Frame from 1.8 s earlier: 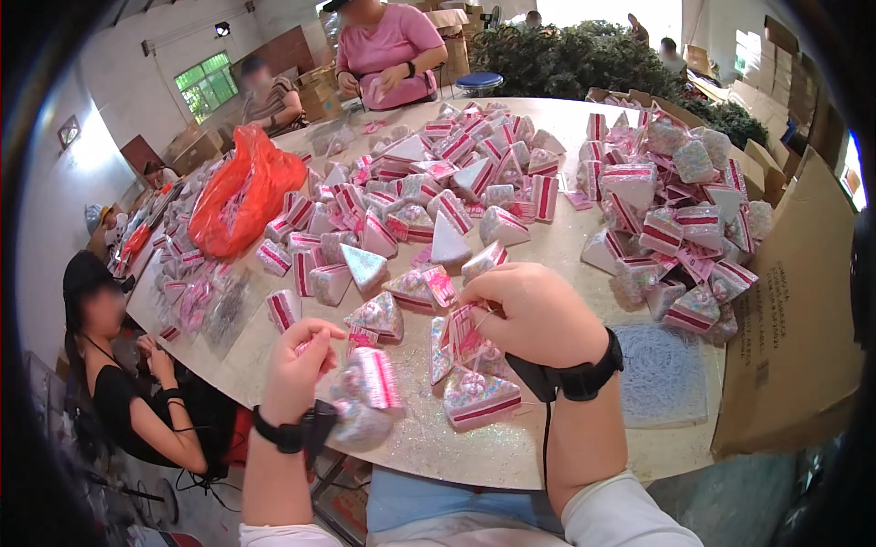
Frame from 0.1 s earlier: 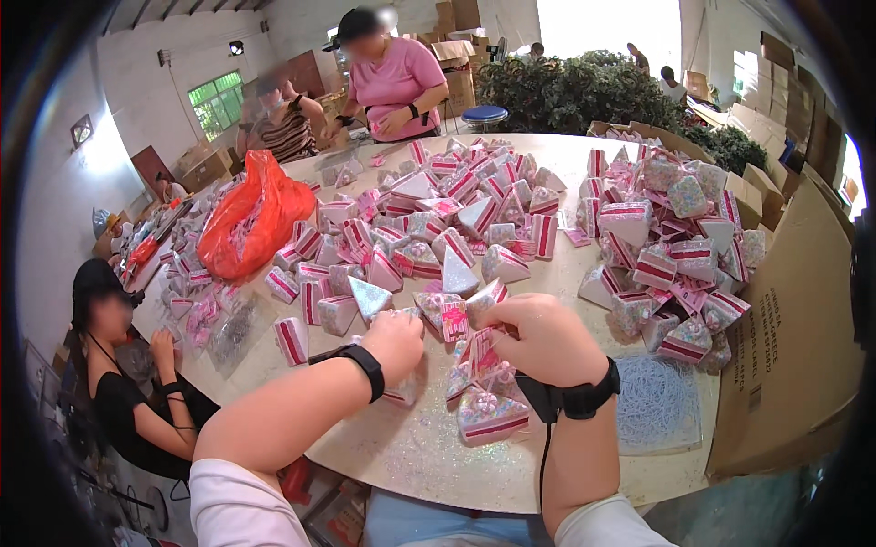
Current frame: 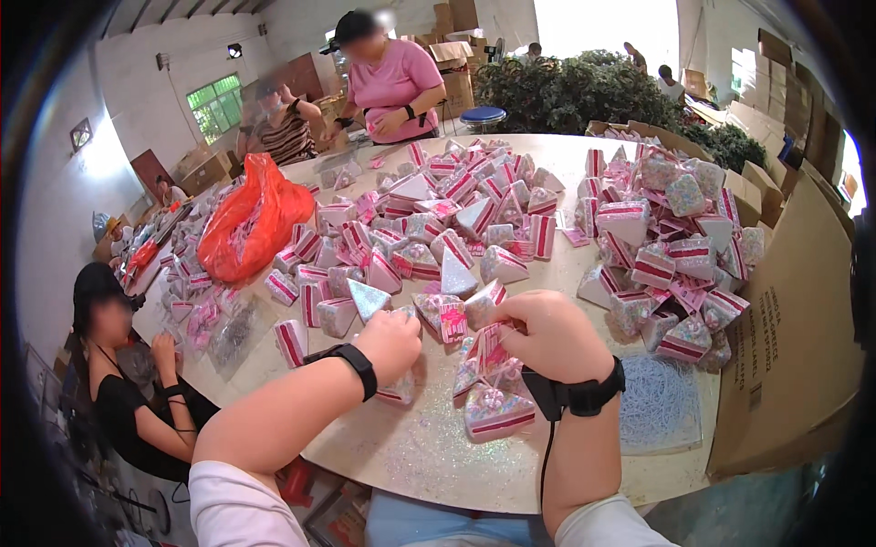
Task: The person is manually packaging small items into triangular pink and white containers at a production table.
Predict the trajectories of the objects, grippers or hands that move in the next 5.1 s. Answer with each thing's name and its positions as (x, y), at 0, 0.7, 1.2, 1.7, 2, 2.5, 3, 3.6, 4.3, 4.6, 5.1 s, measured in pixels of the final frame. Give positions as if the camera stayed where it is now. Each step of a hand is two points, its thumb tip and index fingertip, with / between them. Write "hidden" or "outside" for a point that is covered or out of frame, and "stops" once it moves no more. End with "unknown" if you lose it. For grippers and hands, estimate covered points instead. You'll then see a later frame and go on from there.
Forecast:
bunch of cake-slice ornaments with pink tags: (493, 388) (501, 384) (504, 382) (502, 380) (502, 379) (505, 381) (472, 417) (479, 415) (498, 386) (476, 411) (419, 435)
small bunch of cake-slice ornaments with pink tags: (394, 383) (363, 372) (371, 368) (369, 365) (366, 365) (384, 367) (413, 399) (418, 404) (387, 360) (392, 363) hidden
left hand: (403, 352)/(401, 347) (380, 354)/(391, 345) (384, 336)/(384, 331) (388, 341)/(380, 322) (379, 338)/(379, 329) (392, 313)/(393, 309) (403, 359)/(409, 337) (375, 322)/(399, 334) (314, 301)/(363, 293) (343, 316)/(373, 284) (373, 347)/(410, 290)
right hand: (507, 332)/(497, 318) (513, 328)/(508, 317) (514, 328)/(504, 315) (513, 326)/(504, 315) (512, 326)/(505, 316) (509, 328)/(503, 319) (444, 354)/(442, 346) (451, 354)/(446, 344) (495, 327)/(488, 315) (473, 349)/(465, 340) (413, 364)/(403, 354)

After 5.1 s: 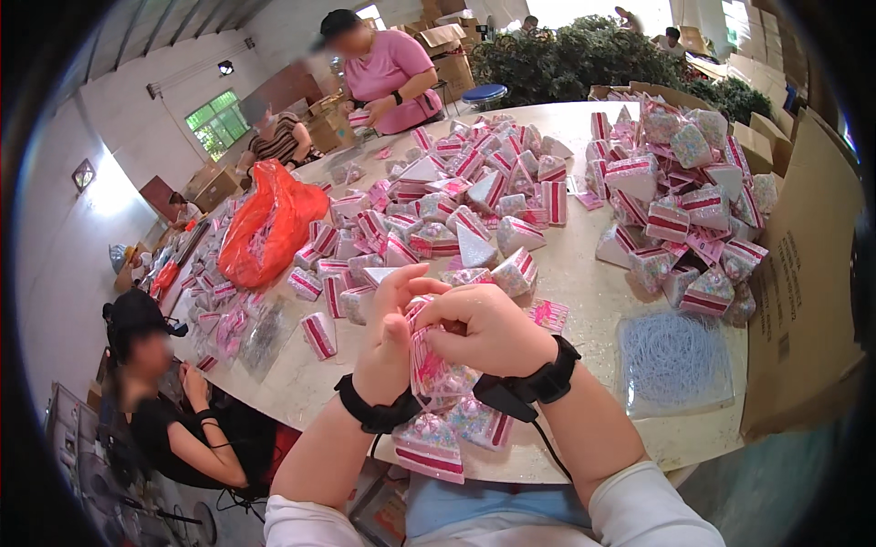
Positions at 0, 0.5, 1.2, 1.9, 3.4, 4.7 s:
bunch of cake-slice ornaments with pink tags: (445, 408) (432, 407) (435, 418) (443, 420) (450, 440) (418, 437)
left hand: (389, 321)/(423, 266) (361, 315)/(403, 249) (326, 335)/(378, 249) (451, 371)/(461, 345) (438, 421)/(464, 360) (399, 377)/(405, 345)
right hand: (434, 337)/(423, 329) (428, 335)/(425, 319) (420, 357)/(413, 339) (428, 342)/(426, 322) (451, 335)/(420, 264) (407, 380)/(396, 368)

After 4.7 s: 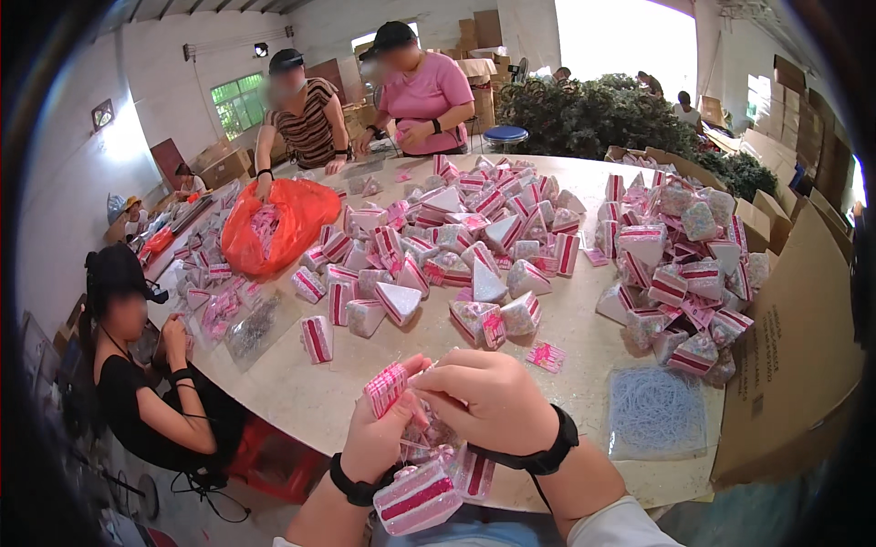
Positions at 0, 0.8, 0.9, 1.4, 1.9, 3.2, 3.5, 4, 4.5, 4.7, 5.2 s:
bunch of cake-slice ornaments with pink tags: (427, 451) (428, 453) (428, 453) (440, 451) (445, 450) (379, 468) (414, 459) (414, 412) (413, 420) stops
left hand: (413, 392)/(419, 362) (413, 384)/(424, 368) (412, 383)/(423, 367) (430, 395)/(431, 363) (435, 401)/(444, 374) (389, 419)/(397, 399) (430, 396)/(436, 385) (448, 432)/(454, 388) (444, 429)/(449, 394) (438, 432)/(451, 389) (438, 437)/(440, 377)
right hand: (431, 395)/(424, 382) (420, 386)/(405, 356) (423, 386)/(405, 353) (437, 394)/(411, 346) (439, 391)/(416, 364) (424, 421)/(421, 406) (474, 397)/(467, 388) (469, 415)/(448, 407) (452, 417)/(432, 384) (454, 421)/(436, 394) (461, 415)/(445, 401)

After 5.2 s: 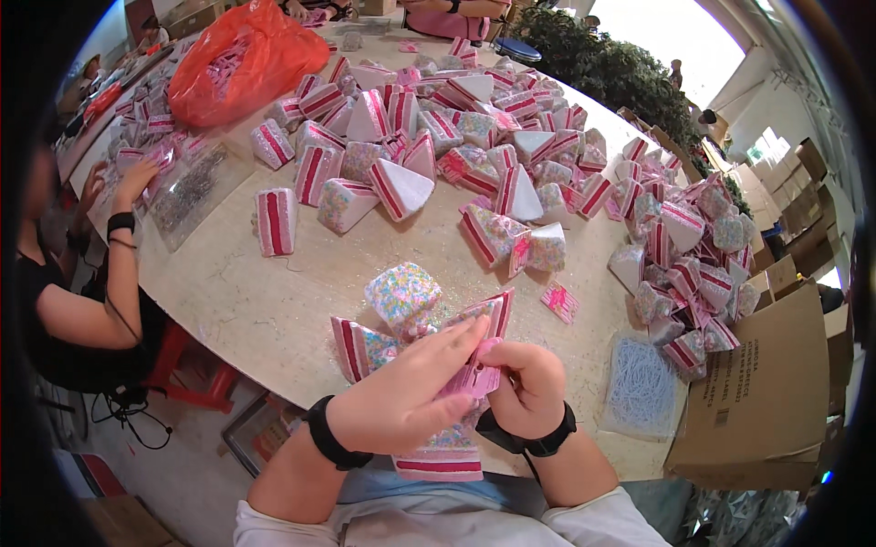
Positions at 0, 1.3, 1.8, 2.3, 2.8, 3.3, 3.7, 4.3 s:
bunch of cake-slice ornaments with pink tags: (435, 376) (439, 373) (448, 400) (447, 401) (458, 409) (461, 409) (460, 411) (459, 387)
left hand: (464, 399)/(481, 319) (453, 375)/(475, 331) (443, 361)/(471, 341) (436, 361)/(464, 341) (431, 363)/(462, 336) (428, 367)/(460, 337) (438, 376)/(456, 363) (464, 392)/(494, 346)
right hand: (491, 370)/(485, 354) (477, 365)/(479, 344) (477, 358)/(487, 344) (469, 368)/(468, 314) (486, 352)/(465, 296) (484, 362)/(460, 303) (478, 361)/(457, 313) (478, 381)/(471, 351)

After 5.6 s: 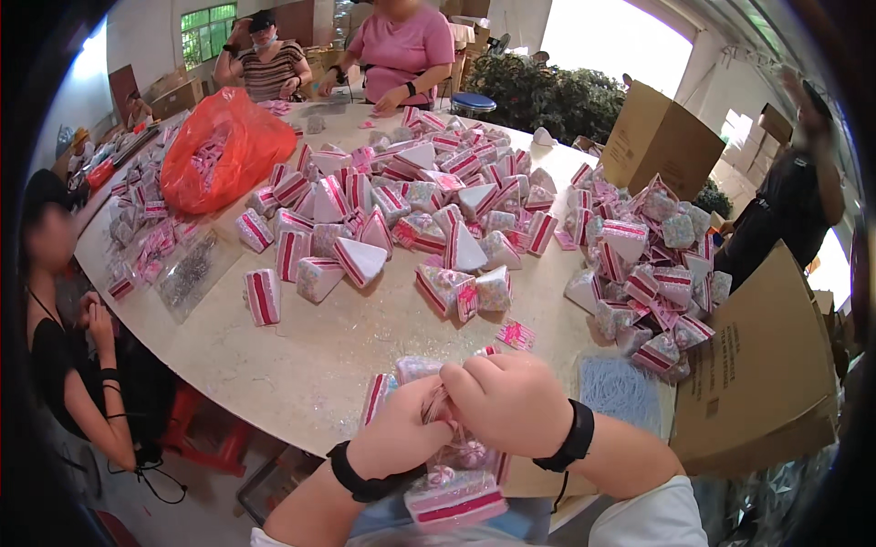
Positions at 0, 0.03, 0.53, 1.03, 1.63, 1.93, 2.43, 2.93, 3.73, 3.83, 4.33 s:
bunch of cake-slice ornaments with pink tags: (449, 451) (455, 451) (471, 450) (469, 456) (458, 434) (466, 387) (479, 376) (493, 383) (509, 422) (505, 423) (479, 409)
thin white string: hidden hidden hidden hidden hidden hidden hidden hidden (536, 370) (529, 372) (567, 381)
left hand: (456, 426)/(468, 405) (459, 425)/(470, 406) (461, 405)/(476, 396) (464, 412)/(482, 399) (472, 436)/(486, 383) (463, 413)/(468, 403) (387, 350)/(388, 358) (483, 366)/(481, 367) (505, 403)/(512, 400) (504, 408)/(509, 406) (505, 433)/(506, 430)
right hand: (459, 406)/(458, 385) (461, 406)/(459, 385) (486, 393)/(466, 358) (480, 401)/(466, 358) (489, 434)/(483, 417) (470, 423)/(462, 405) (458, 396)/(442, 378) (487, 354)/(471, 338) (562, 374)/(548, 346) (555, 366)/(544, 344) (622, 332)/(612, 330)

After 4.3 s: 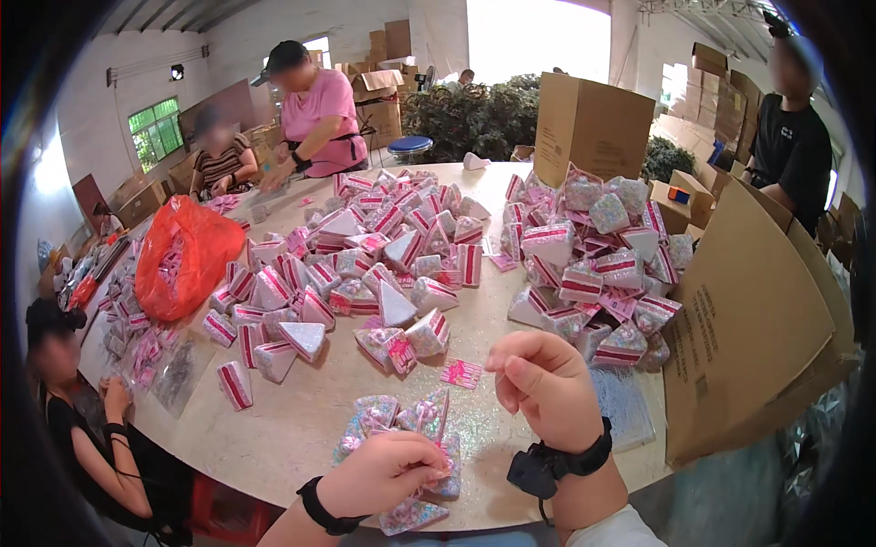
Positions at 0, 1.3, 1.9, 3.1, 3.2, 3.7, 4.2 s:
bunch of cake-slice ornaments with pink tags: (405, 454) (429, 473) (431, 466) (398, 480) (402, 478) (389, 456) (389, 374)
thin white string: (472, 417) (425, 413) (421, 418) (449, 408) (465, 391) (493, 327) hidden
left hand: (437, 472)/(437, 469) (420, 421)/(411, 406) (415, 417)/(399, 402) (454, 419)/(445, 399) (450, 422)/(447, 404) (325, 380)/(351, 380) (386, 383)/(343, 314)
right hand: (505, 361)/(494, 361) (439, 419)/(432, 408) (432, 423)/(424, 416) (453, 413)/(457, 403) (480, 377)/(481, 373) (564, 286)/(555, 288) (486, 336)/(485, 340)

